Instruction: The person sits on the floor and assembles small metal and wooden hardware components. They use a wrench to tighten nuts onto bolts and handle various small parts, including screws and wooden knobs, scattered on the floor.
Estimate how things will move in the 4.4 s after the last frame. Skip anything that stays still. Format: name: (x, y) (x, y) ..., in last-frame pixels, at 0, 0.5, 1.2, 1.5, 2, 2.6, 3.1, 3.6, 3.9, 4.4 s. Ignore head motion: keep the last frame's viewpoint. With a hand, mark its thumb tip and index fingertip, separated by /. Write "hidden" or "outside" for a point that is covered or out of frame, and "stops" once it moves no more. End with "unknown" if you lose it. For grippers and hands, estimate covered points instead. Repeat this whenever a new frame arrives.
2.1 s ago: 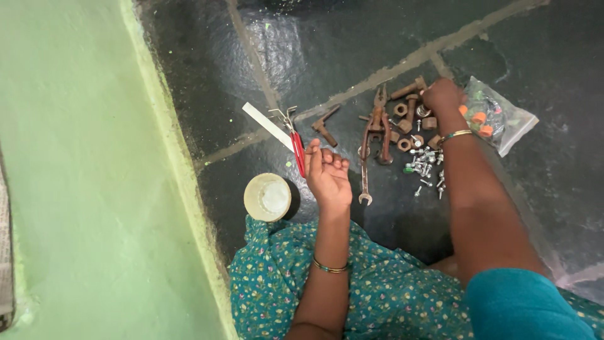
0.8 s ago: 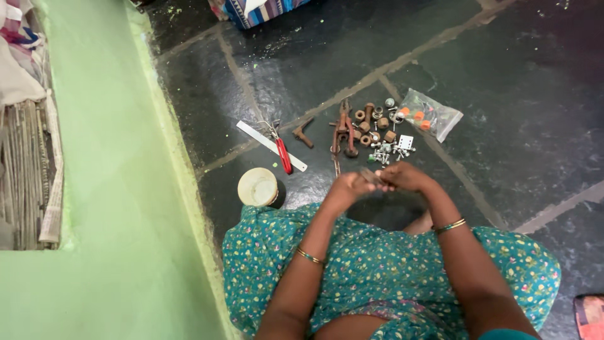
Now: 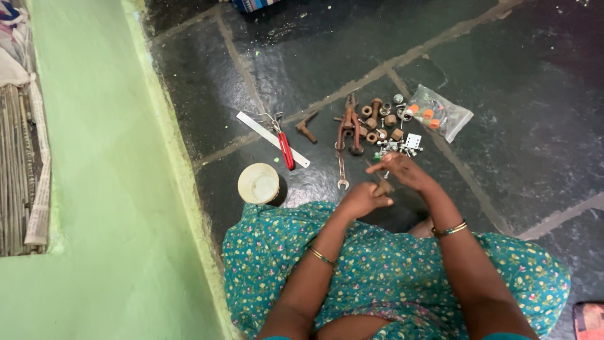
rusty bolt with long-armed nut: (382, 187) (369, 181) (382, 182) (367, 170) (381, 180) (384, 181) (385, 182) (372, 179) (394, 189) (385, 184)
left hand: (391, 201)/(376, 199) (381, 200)/(378, 183) (389, 205)/(379, 192) (378, 191)/(367, 184) (394, 204)/(382, 195) (393, 207)/(382, 198) (396, 204)/(387, 190) (388, 199)/(375, 191) (402, 216)/(391, 204) (397, 209)/(389, 193)
right hand: (386, 160)/(378, 171) (398, 155)/(373, 172) (391, 157)/(373, 166) (397, 154)/(382, 172) (392, 156)/(386, 169) (388, 160)/(376, 165) (400, 158)/(383, 156) (406, 153)/(381, 158) (397, 160)/(382, 167) (407, 150)/(379, 158)

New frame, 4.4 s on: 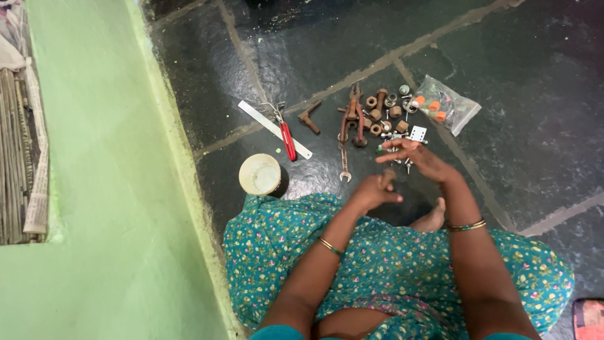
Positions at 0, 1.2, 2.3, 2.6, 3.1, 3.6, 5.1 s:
rusty bolt with long-armed nut: (388, 177) (371, 165) (395, 176) (374, 162) (389, 171) (384, 172) (373, 162)
left hand: (400, 201)/(392, 185) (385, 184)/(376, 178) (399, 200)/(393, 192) (382, 182)/(376, 174) (398, 195)/(389, 187) (396, 195)/(386, 187) (385, 184)/(376, 177)
right hand: (412, 141)/(383, 150) (404, 148)/(388, 156) (396, 150)/(384, 156) (401, 146)/(385, 159) (394, 152)/(382, 158) (399, 147)/(377, 158) (394, 152)/(384, 153)

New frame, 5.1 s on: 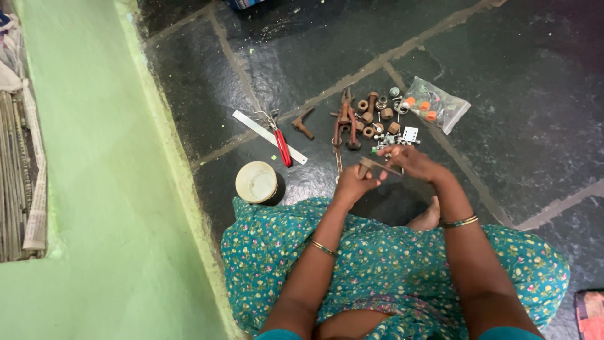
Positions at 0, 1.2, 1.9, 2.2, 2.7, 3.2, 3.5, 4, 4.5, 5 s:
rusty bolt with long-armed nut: (366, 165) (370, 166) (367, 170) (379, 175) (379, 176) (365, 170) (376, 170) (379, 172) (378, 175) (368, 171)
left hand: (379, 186)/(370, 179) (382, 186)/(372, 181) (382, 189)/(374, 181) (391, 198)/(382, 189) (390, 197)/(383, 183) (380, 187)/(372, 180) (387, 191)/(379, 185) (389, 195)/(379, 189) (390, 198)/(379, 190) (378, 190)/(369, 184)
right hand: (386, 154)/(377, 156) (389, 148)/(381, 156) (396, 151)/(369, 162) (381, 158)/(372, 164) (386, 157)/(368, 160) (390, 151)/(370, 143) (387, 156)/(388, 156) (384, 158)/(376, 161) (382, 158)/(369, 161) (389, 155)/(382, 169)

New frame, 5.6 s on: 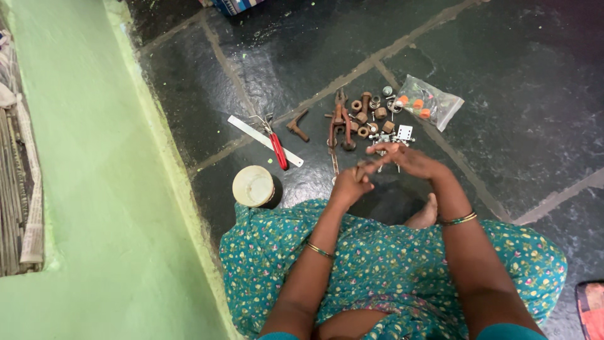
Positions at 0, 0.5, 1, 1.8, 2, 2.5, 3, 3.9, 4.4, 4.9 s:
rusty bolt with long-armed nut: (363, 169) (365, 168) (372, 171) (363, 170) (378, 178) (368, 175) (361, 172) (374, 172) stops
left hand: (373, 187)/(365, 182) (378, 188)/(368, 183) (384, 192)/(372, 187) (378, 186)/(368, 179) (388, 198)/(378, 192) (380, 195)/(374, 184) (377, 189)/(367, 184) (384, 194)/(374, 189) stops
right hand: (388, 150)/(374, 166) (383, 150)/(377, 165) (386, 156)/(389, 170) (388, 151)/(370, 149) (376, 155)/(365, 161) (374, 156)/(359, 159) (388, 153)/(365, 166) (380, 159)/(382, 156) (375, 157)/(375, 165) (378, 155)/(362, 158)

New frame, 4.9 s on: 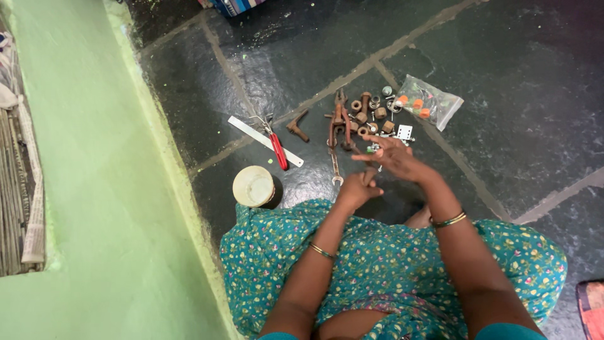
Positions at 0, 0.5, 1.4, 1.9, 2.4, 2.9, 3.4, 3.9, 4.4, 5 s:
rusty bolt with long-armed nut: (370, 173) (359, 171) (375, 176) (373, 177) (369, 176) (358, 165) (344, 160) (331, 159) (311, 125) (295, 117)
left hand: (382, 192)/(371, 187) (375, 188)/(366, 182) (384, 196)/(374, 191) (383, 197)/(375, 188) (381, 194)/(373, 187) (371, 179)/(362, 177) (349, 162)/(346, 165) (328, 165)/(329, 158) (322, 152)/(312, 144) (322, 144)/(316, 138)
right hand: (376, 154)/(359, 157) (392, 149)/(363, 161) (377, 156)/(369, 166) (376, 158)/(363, 164) (385, 151)/(361, 162) (377, 167)/(373, 175) (365, 155)/(357, 165) (337, 171)/(337, 164) (313, 134)/(320, 134) (296, 129)/(298, 116)

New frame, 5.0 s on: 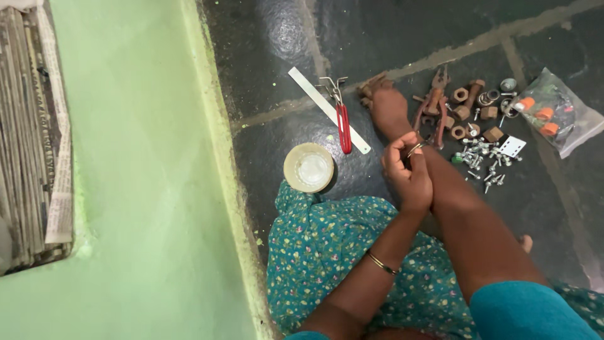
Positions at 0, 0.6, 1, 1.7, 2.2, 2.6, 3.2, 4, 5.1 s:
rusty bolt with pointed-arm nut: (366, 102) (366, 102) (366, 102) (366, 102) (366, 102) (366, 102) (359, 114) (358, 120) (358, 120)
red-handled tool with metal prongs: (343, 119) (340, 118) (338, 118) (333, 121) (330, 122) (330, 128) stops
rusty pliers with reddish handles: (435, 102) (435, 102) (435, 102) (435, 102) (435, 102) (435, 102) (435, 102) (434, 107) (478, 136)
left hand: (417, 151)/(411, 139) (441, 159)/(441, 146) (441, 158)/(441, 145) (443, 159)/(444, 148) (444, 163)/(445, 152) (444, 165)/(444, 154) (455, 170)/(456, 159) (403, 154)/(396, 144) (455, 172)/(453, 174)
right hand: (367, 101)/(375, 83) (336, 151)/(348, 132) (330, 155)/(347, 135) (324, 152)/(324, 132) (336, 149)/(326, 137) (334, 144)/(341, 122) (365, 135)/(361, 128) (427, 137)/(445, 124) (487, 188)/(481, 185)

